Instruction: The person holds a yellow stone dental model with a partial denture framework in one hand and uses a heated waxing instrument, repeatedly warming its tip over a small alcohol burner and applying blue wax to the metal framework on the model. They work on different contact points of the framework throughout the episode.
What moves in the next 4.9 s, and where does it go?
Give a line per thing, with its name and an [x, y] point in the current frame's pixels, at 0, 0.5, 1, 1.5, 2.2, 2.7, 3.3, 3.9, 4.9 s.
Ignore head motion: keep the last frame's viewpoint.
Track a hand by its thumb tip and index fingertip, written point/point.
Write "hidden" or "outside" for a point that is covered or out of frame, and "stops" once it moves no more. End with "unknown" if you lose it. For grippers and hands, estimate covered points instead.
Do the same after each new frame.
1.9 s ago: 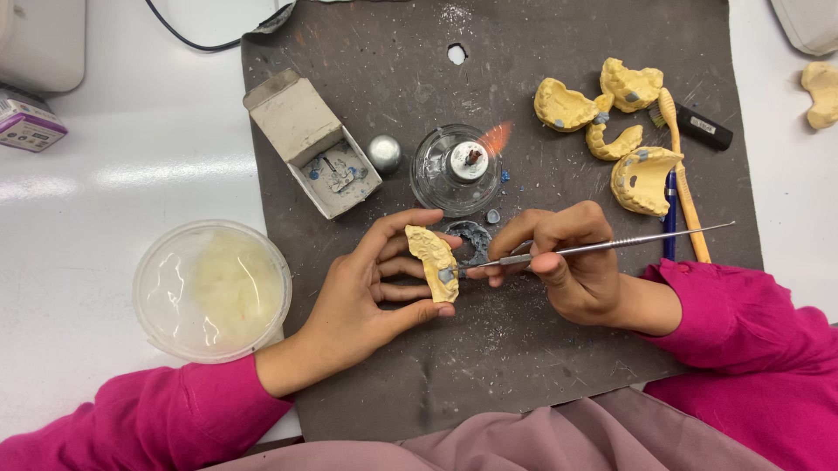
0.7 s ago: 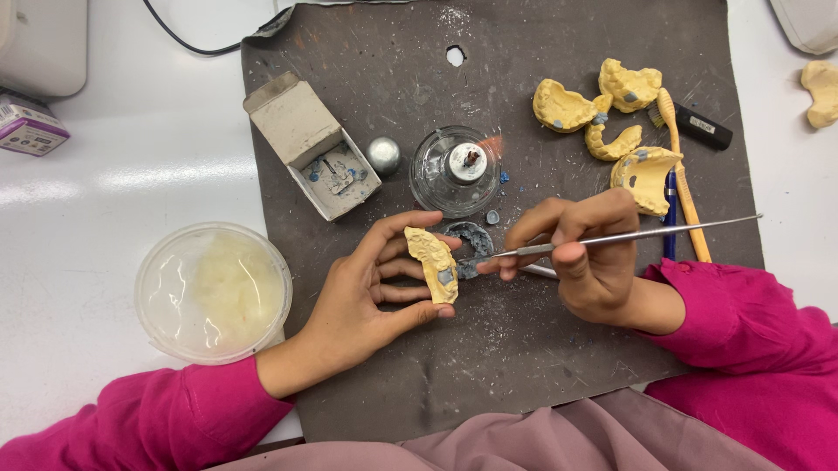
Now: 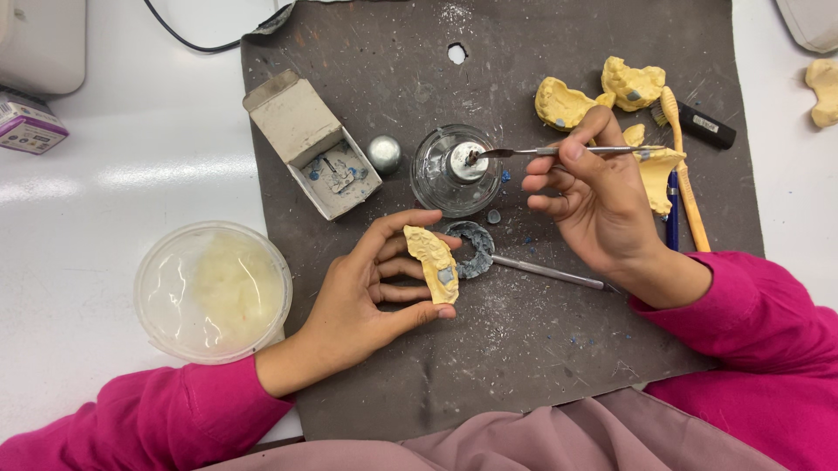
double-ended metal waxing instrument: [571, 150] [550, 150] [547, 152] [542, 151] [539, 148] [586, 196] [603, 260] [600, 276] [607, 263]
right hand: [574, 143]/[578, 144] [568, 140]/[554, 149] [538, 155]/[538, 142] [528, 165]/[530, 135] [529, 154]/[533, 144] [560, 228]/[570, 204] [549, 272]/[573, 254] [540, 289]/[555, 282] [547, 276]/[566, 265]

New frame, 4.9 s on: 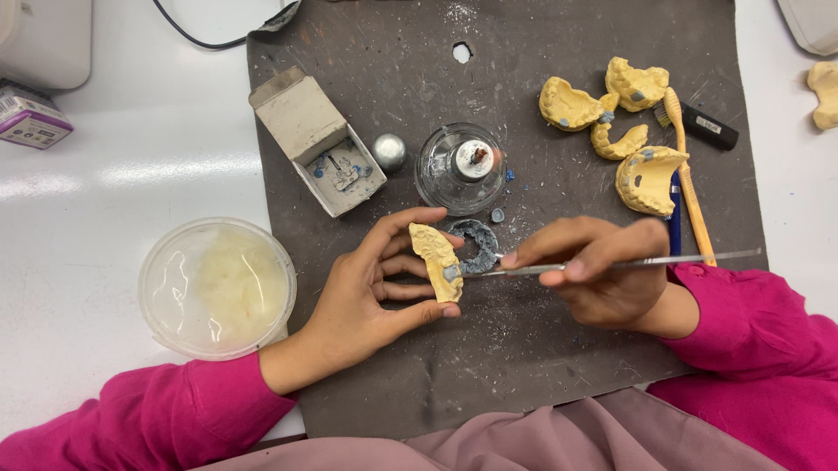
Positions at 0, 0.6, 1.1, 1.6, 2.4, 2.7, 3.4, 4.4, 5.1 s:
double-ended metal waxing instrument: [609, 264] [588, 141] [591, 175] [588, 245] [591, 257] [593, 258] [595, 254] [585, 141] [572, 155]
right hand: [548, 277]/[567, 265] [599, 137]/[598, 137] [572, 176]/[599, 162] [545, 257]/[576, 231] [545, 263]/[579, 241] [543, 264]/[578, 242] [551, 257]/[584, 236] [596, 135]/[604, 138] [540, 161]/[565, 151]

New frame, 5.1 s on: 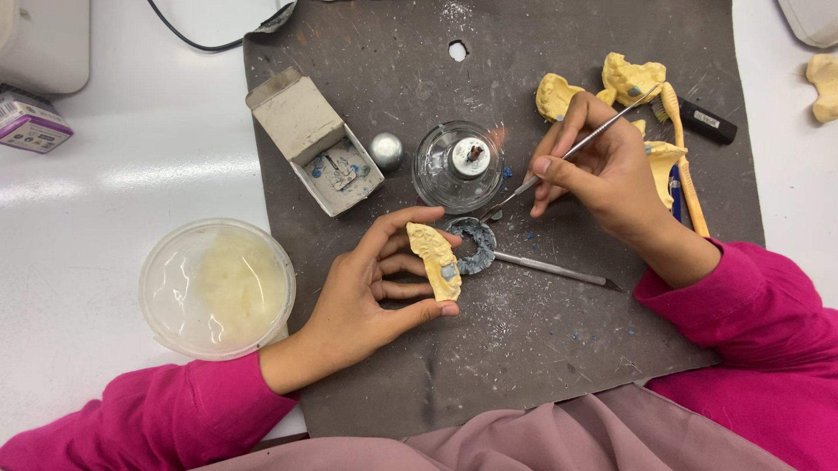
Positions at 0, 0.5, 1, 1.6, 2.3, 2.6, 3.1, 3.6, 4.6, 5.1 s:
double-ended metal waxing instrument: [570, 152] [555, 152] [567, 166] [587, 240] [589, 242] [589, 243] [589, 244] [593, 245] [576, 132] [581, 142]
right hand: [538, 158]/[563, 148] [527, 165]/[548, 151] [549, 167]/[569, 154] [547, 254]/[573, 228] [546, 257]/[571, 233] [545, 258]/[571, 235] [546, 259]/[571, 235] [546, 259]/[574, 236] [594, 128]/[594, 128] [573, 140]/[580, 137]

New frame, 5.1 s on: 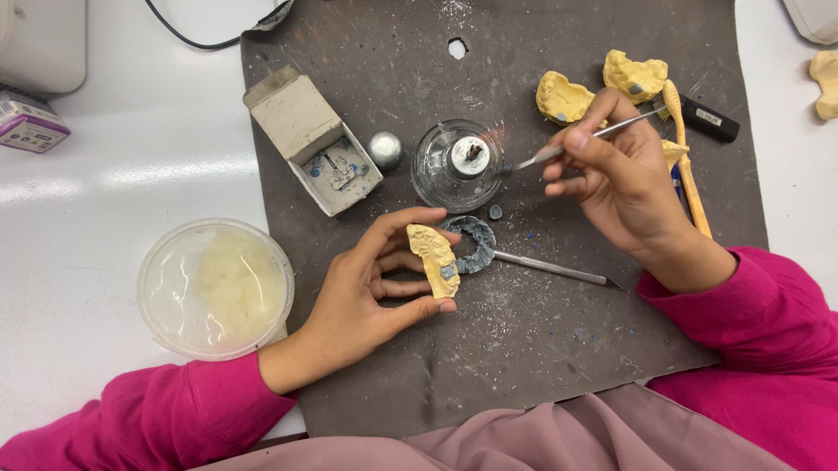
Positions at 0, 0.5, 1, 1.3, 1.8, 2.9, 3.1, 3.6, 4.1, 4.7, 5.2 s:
double-ended metal waxing instrument: [583, 140] [561, 153] [553, 151] [561, 156] [590, 232] [592, 237] [590, 236] [585, 233] [589, 147] [584, 135] [587, 131]
right hand: [575, 138]/[582, 135] [536, 157]/[558, 149] [529, 161]/[546, 150] [546, 153]/[562, 146] [556, 246]/[579, 224] [552, 251]/[576, 230] [551, 249]/[576, 229] [549, 246]/[573, 225] [607, 137]/[605, 147] [611, 122]/[600, 138] [608, 119]/[611, 123]

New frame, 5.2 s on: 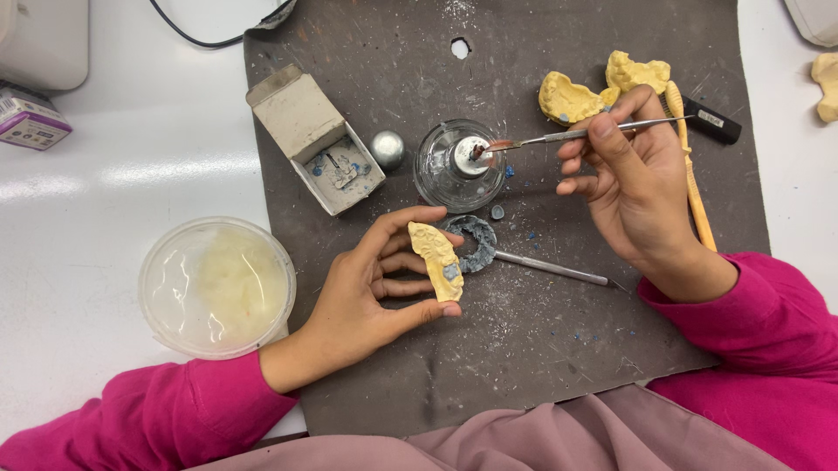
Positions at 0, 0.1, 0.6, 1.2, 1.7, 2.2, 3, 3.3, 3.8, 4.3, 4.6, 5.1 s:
yellow partial dental model with blue wax: [437, 260] [437, 261] [436, 261] [437, 258] [437, 259] [446, 292] [471, 375] [472, 372] [477, 385] [475, 384] [477, 385] [472, 373]
double-ended metal waxing instrument: [588, 132] [592, 137] [565, 155] [557, 153] [581, 215] [603, 199] [619, 193] [617, 171] [601, 138] [599, 163] stops
left hand: [452, 312]/[440, 211] [451, 311]/[440, 210] [451, 312]/[440, 211] [451, 309]/[440, 210] [452, 313]/[439, 210] [461, 352]/[447, 233] [485, 452]/[476, 294] [481, 455]/[474, 292] [482, 462]/[484, 305] [481, 464]/[485, 304] [481, 462]/[485, 305] [484, 459]/[481, 296]
right hand: [609, 121]/[611, 124] [606, 122]/[615, 128] [550, 150]/[572, 138] [553, 145]/[569, 134] [569, 214]/[599, 192] [619, 179]/[637, 174] [639, 171]/[653, 177] [641, 149]/[653, 161] [623, 132]/[632, 137] [616, 144]/[630, 157] stops

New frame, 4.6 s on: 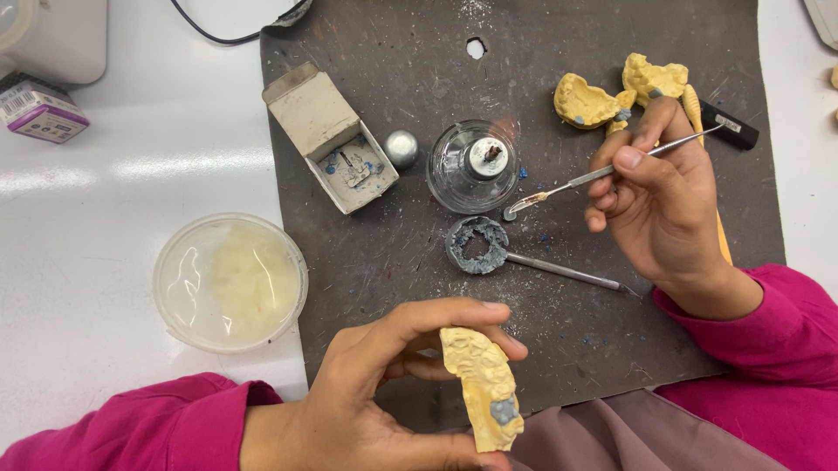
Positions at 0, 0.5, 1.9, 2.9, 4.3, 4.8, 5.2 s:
yellow partial dental model with blue wax: [486, 387] [481, 374] [484, 392] [464, 340] [457, 277] stops
double-ended metal waxing instrument: [613, 167] [612, 171] [616, 168] [634, 185] [618, 243] stops
left hand: [489, 464]/[495, 306] [492, 461]/[492, 297] [488, 468]/[492, 309] [479, 393]/[465, 288] [473, 337]/[461, 222] stops
right hand: [631, 149]/[647, 162] [630, 150]/[649, 162] [628, 147]/[647, 161] [652, 164]/[669, 178] [592, 248]/[625, 227] [589, 255]/[622, 233] [587, 254]/[620, 235]

